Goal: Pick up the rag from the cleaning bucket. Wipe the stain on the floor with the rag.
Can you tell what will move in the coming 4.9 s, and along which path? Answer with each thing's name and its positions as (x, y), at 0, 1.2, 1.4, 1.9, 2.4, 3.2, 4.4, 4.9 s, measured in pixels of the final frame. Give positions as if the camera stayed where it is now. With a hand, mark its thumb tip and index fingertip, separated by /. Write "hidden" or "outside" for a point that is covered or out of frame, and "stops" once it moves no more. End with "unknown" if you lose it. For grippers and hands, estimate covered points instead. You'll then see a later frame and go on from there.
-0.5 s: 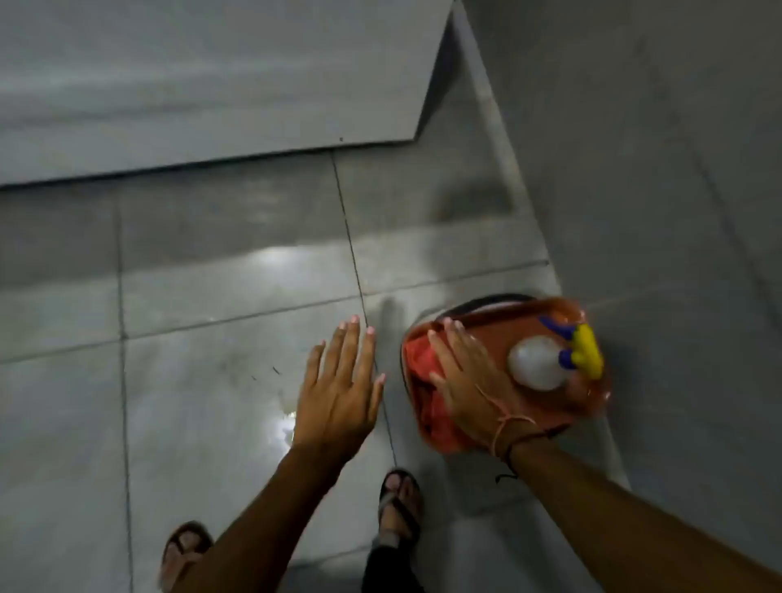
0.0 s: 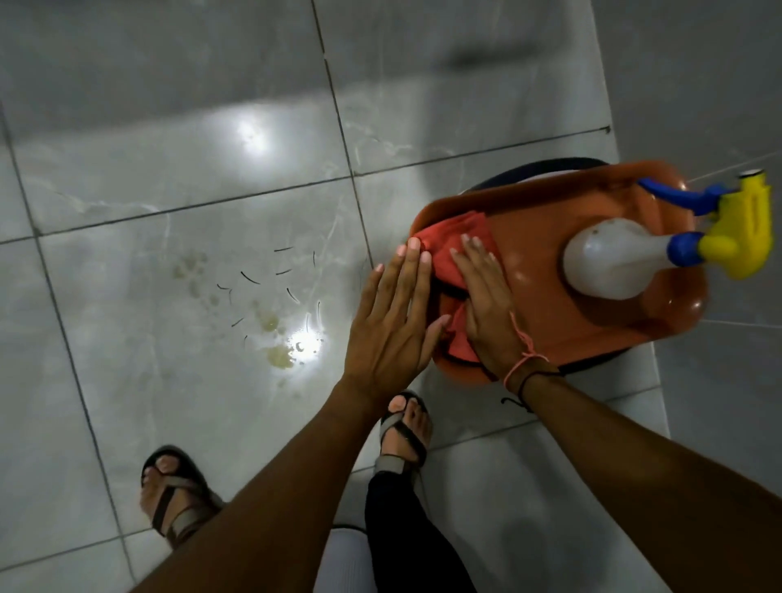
red rag: (459, 279) (299, 330) (310, 402) (205, 265) (239, 344) (248, 334) (259, 367) (277, 302)
left hand: (442, 309)/(416, 255) (172, 383)/(135, 355) (166, 382)/(133, 354) (167, 381)/(135, 353) (164, 380)/(136, 351) stops
right hand: (468, 290)/(459, 253) (295, 329)/(276, 305) (298, 408)/(273, 394) (195, 268)/(170, 246) (232, 353)/(206, 348) (242, 345)/(213, 333) (252, 377)/(222, 364) (276, 306)/(252, 285)

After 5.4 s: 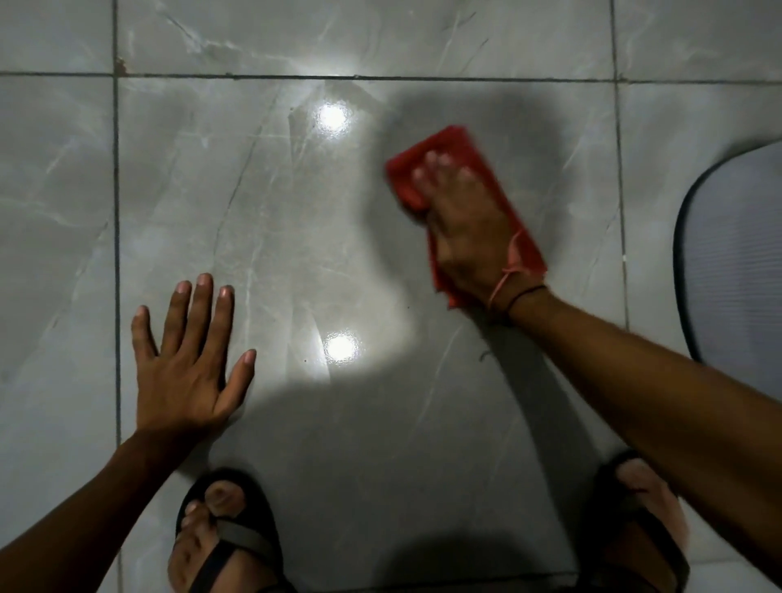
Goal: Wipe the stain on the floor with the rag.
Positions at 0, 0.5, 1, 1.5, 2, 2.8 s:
red rag: (464, 214) (462, 242) (535, 336) (411, 424) (463, 144) outside
left hand: (243, 349)/(215, 287) (244, 349)/(214, 287) (242, 349)/(213, 288) (242, 349)/(214, 287) (241, 350)/(212, 287) (596, 332)/(497, 163)
right hand: (435, 213)/(427, 166) (404, 267)/(415, 195) (505, 340)/(482, 299) (414, 462)/(355, 426) (443, 146)/(426, 90) outside

